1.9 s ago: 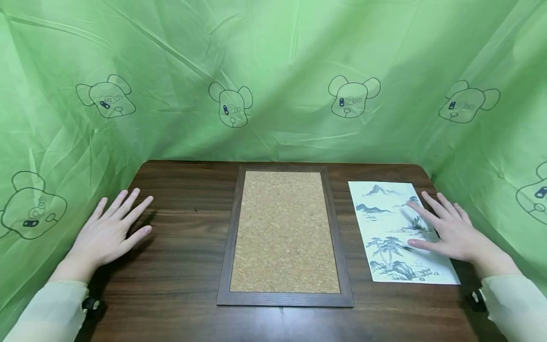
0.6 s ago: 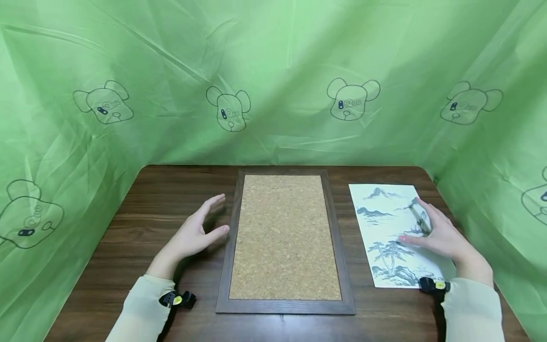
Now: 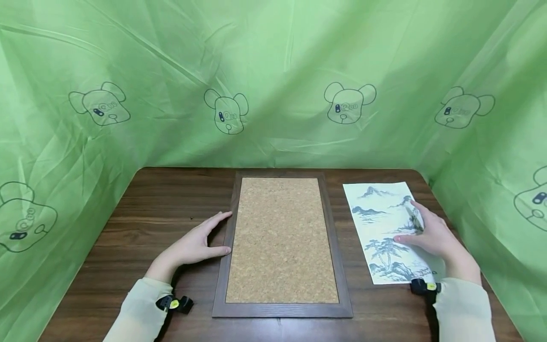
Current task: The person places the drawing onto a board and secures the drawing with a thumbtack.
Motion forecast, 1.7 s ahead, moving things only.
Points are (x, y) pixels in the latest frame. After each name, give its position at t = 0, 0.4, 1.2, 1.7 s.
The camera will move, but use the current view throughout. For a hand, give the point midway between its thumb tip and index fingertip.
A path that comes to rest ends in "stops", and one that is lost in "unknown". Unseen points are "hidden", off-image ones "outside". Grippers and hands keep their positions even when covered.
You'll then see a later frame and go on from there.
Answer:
ink landscape drawing on white paper: (394, 231) (390, 228) (396, 218) (393, 203)
right hand: (406, 219) (411, 212) (421, 206) (409, 184)

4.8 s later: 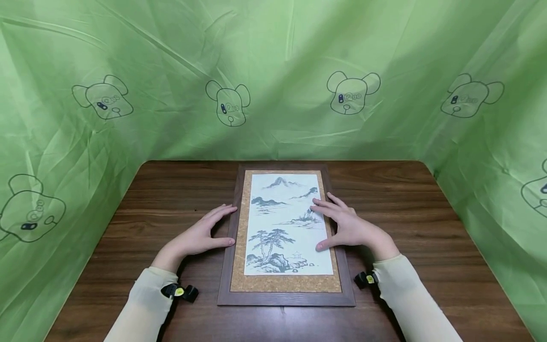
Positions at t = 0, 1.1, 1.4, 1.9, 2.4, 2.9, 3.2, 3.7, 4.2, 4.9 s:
small thumbtack: (195, 209) (195, 209) (195, 209) (195, 209) (195, 209) (195, 209) (195, 209) (196, 210) (196, 207) (212, 193)
right hand: (312, 227) (329, 222) unknown

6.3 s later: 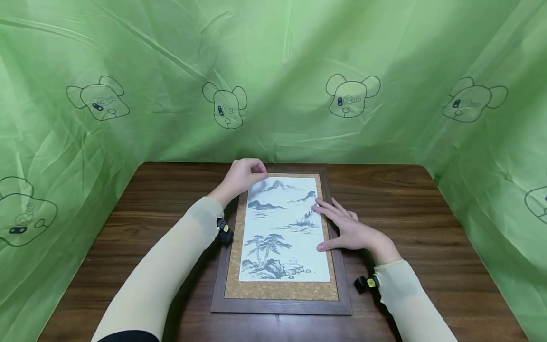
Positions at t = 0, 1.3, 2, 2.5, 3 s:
small thumbtack: (268, 175) (283, 180) stops
left hand: (266, 175) (282, 179) stops

